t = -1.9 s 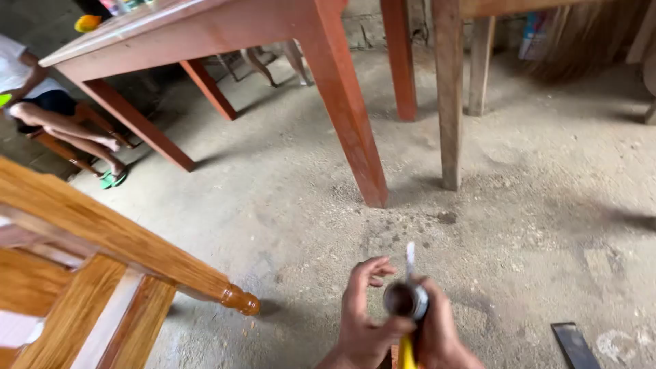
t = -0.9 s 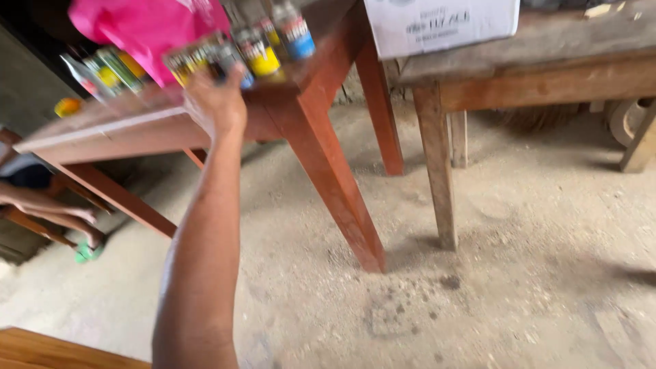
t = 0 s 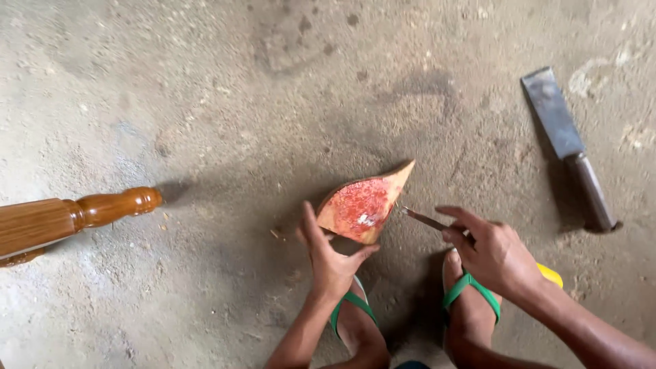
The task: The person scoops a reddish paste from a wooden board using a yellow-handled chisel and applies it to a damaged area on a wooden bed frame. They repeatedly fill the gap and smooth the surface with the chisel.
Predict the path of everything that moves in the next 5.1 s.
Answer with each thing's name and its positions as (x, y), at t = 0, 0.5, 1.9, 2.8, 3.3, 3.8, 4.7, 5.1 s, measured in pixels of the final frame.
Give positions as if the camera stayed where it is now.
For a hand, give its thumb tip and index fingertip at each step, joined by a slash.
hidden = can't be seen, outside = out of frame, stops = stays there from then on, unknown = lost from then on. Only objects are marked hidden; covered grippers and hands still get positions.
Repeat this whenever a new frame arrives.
yellow-handled chisel: (466, 237) (444, 224) (497, 246) (487, 249) hidden hidden (471, 248) (455, 246)
triangular wooden board with red paste: (362, 206) (363, 220) (332, 242) (340, 245) (324, 244) (322, 241) (307, 246) (300, 247)
left hand: (373, 245)/(305, 203) (329, 218)/(346, 211) (308, 274)/(330, 231) (308, 260)/(338, 238) (302, 256)/(334, 234) (297, 254)/(328, 229) (270, 271)/(297, 237) (266, 272)/(294, 238)
right hand: (447, 234)/(442, 213) (441, 226)/(439, 218) (417, 261)/(389, 230) (443, 279)/(410, 245) unknown

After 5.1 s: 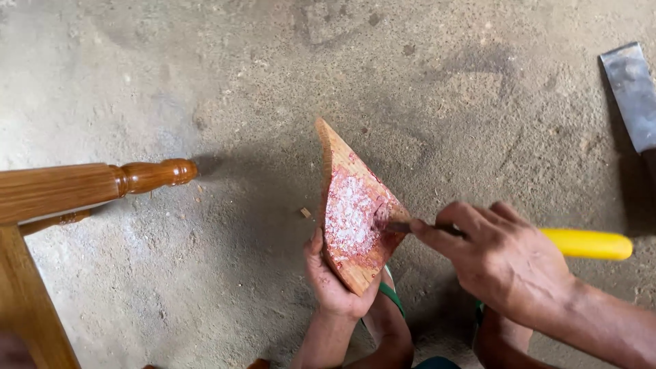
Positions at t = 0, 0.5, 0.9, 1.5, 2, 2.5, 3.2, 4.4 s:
yellow-handled chisel: (523, 239) (521, 240) (527, 264) (432, 223) (446, 220) (507, 242) (494, 269) (464, 268)
triangular wooden board with red paste: (355, 213) (354, 218) (357, 215) (363, 223) (359, 219) (347, 224) stops
left hand: (315, 234)/(345, 207) (315, 239)/(346, 214) (355, 253)/(353, 206) (350, 254)/(356, 199) (326, 249)/(353, 220) (306, 249)/(332, 225) (301, 255)/(330, 226) (303, 251)/(329, 220)
right hand: (465, 251)/(421, 220) (459, 253)/(414, 223) (468, 262)/(424, 228) (468, 242)/(438, 222) (448, 233)/(424, 225) (453, 255)/(412, 233) (449, 263)/(416, 237) (434, 263)/(414, 240)

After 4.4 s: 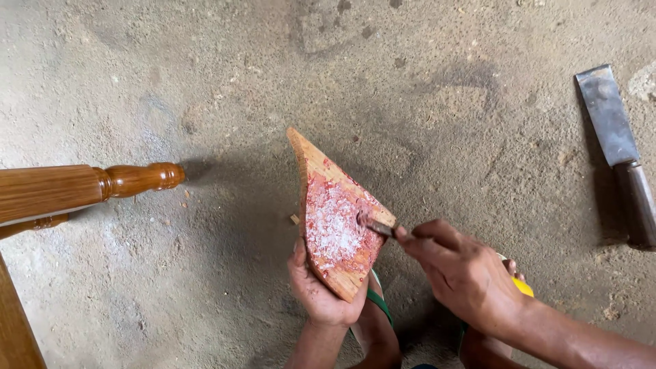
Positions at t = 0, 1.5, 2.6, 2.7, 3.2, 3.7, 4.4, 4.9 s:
yellow-handled chisel: (451, 256) (517, 247) (491, 246) (486, 252) (414, 251) (443, 255) (504, 248) (510, 266)
triangular wooden board with red paste: (336, 220) (343, 224) (335, 226) (335, 228) (337, 228) (335, 227) (337, 234) (340, 236)
left hand: (295, 244)/(320, 215) (325, 270)/(330, 235) (291, 250)/(319, 220) (291, 254)/(320, 220) (296, 259)/(319, 229) (289, 251)/(317, 218) (300, 268)/(319, 245) (312, 283)/(337, 250)
right hand: (422, 254)/(404, 231) (442, 257)/(410, 212) (445, 262)/(408, 234) (444, 268)/(406, 238) (416, 250)/(402, 242) (441, 270)/(406, 247) (456, 275)/(411, 239) (460, 283)/(412, 247)

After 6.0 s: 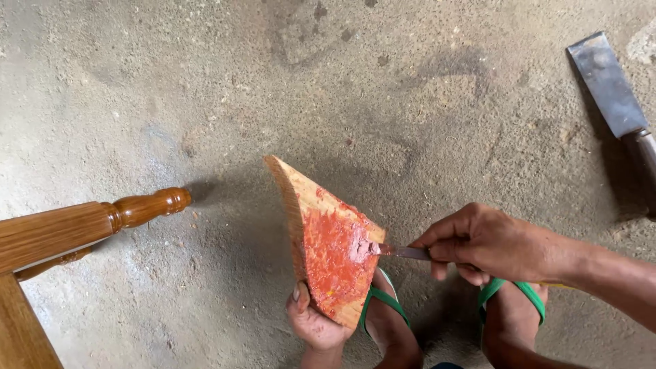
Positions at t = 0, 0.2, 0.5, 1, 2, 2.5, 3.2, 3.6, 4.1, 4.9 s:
yellow-handled chisel: (430, 255) (487, 244) (421, 264) (410, 268) (482, 256) (485, 259) (444, 254) (442, 244) (450, 234) (404, 232)
triangular wooden board with red paste: (333, 247) (331, 244) (327, 246) (339, 270) (333, 248) (337, 245) (333, 247) (326, 234) stops
small wooden plug: hidden hidden hidden (297, 223) (297, 223) (297, 223) (297, 223) (297, 223) (297, 223) (314, 248)
left hand: (295, 286)/(332, 242) (290, 277)/(319, 238) (284, 271)/(314, 233) (352, 325)/(331, 250) (295, 279)/(317, 251) (312, 291)/(328, 279) (302, 253)/(330, 235) (309, 236)/(344, 215) (338, 227)/(333, 239) (310, 262)/(310, 237)
right hand: (440, 254)/(415, 245) (440, 253)/(409, 233) (449, 290)/(402, 259) (421, 280)/(400, 263) (456, 272)/(410, 247) (454, 280)/(406, 251) (425, 243)/(410, 240) (426, 248)/(391, 236) (438, 227)/(422, 215) (409, 241)/(400, 232)

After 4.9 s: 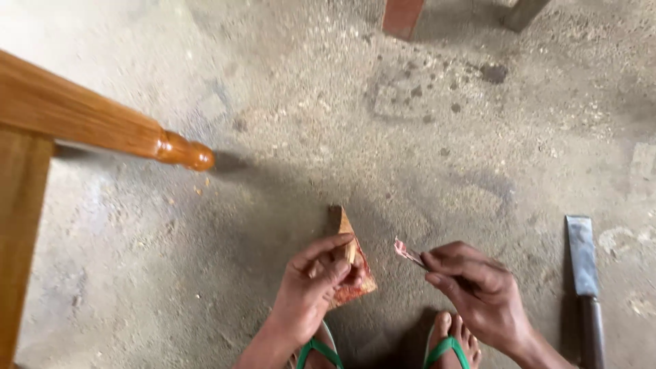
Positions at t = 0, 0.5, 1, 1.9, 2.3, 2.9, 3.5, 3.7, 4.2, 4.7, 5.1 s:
yellow-handled chisel: (430, 269) (474, 298) (488, 294) (444, 299) (436, 293) (466, 287) (460, 286) (462, 287) (459, 286) (471, 288) (478, 280)
small wooden plug: (351, 252) (374, 294) (380, 299) (386, 281) (383, 283) (384, 281) (378, 279) (378, 279) (373, 280) (383, 291) (376, 292)
left hand: (342, 264)/(349, 241) (358, 298)/(371, 278) (364, 304)/(379, 284) (369, 290)/(379, 279) (370, 294)/(373, 284) (362, 289)/(377, 279) (366, 286)/(375, 269) (367, 289)/(375, 264) (373, 298)/(376, 262) (386, 306)/(381, 272) (377, 301)/(377, 272)
right hand: (431, 278)/(427, 267) (454, 313)/(446, 300) (449, 319)/(440, 301) (444, 309)/(436, 298) (440, 302)/(431, 294) (437, 300)/(433, 289) (439, 300)/(432, 289) (445, 299)/(435, 291) (430, 296)/(428, 287) (448, 303)/(430, 291) (451, 303)/(436, 283)

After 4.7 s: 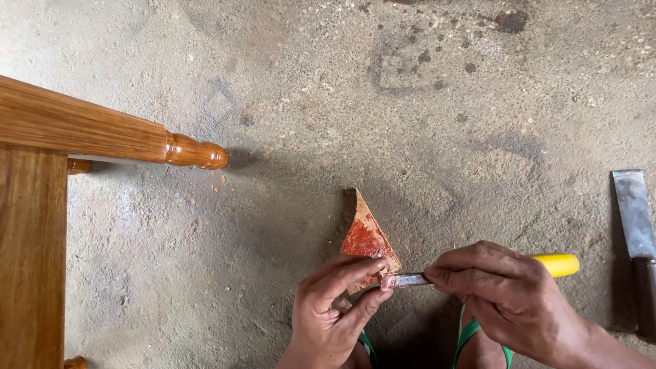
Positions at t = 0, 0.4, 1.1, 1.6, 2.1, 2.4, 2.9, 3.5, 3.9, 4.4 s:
yellow-handled chisel: (482, 273) (489, 264) (516, 267) (512, 285) (513, 281) (503, 279) (440, 299) (479, 284) (497, 277) (509, 262)
small wooden plug: (385, 280) (380, 281) (383, 285) (388, 288) (390, 294) (385, 294) (382, 290) (374, 289) (385, 294) (391, 306)
left hand: (391, 294)/(382, 260) (383, 290)/(380, 261) (388, 296)/(385, 264) (391, 301)/(385, 269) (394, 305)/(386, 275) (387, 302)/(385, 274) (384, 307)/(381, 276) (375, 301)/(372, 269) (385, 306)/(386, 272) (391, 316)/(400, 287)
right hand: (459, 289)/(437, 277) (463, 289)/(443, 269) (468, 310)/(445, 277) (487, 316)/(446, 276) (492, 323)/(439, 277) (475, 312)/(440, 274) (438, 308)/(426, 288) (457, 303)/(449, 280) (470, 310)/(448, 273) (481, 322)/(443, 276)

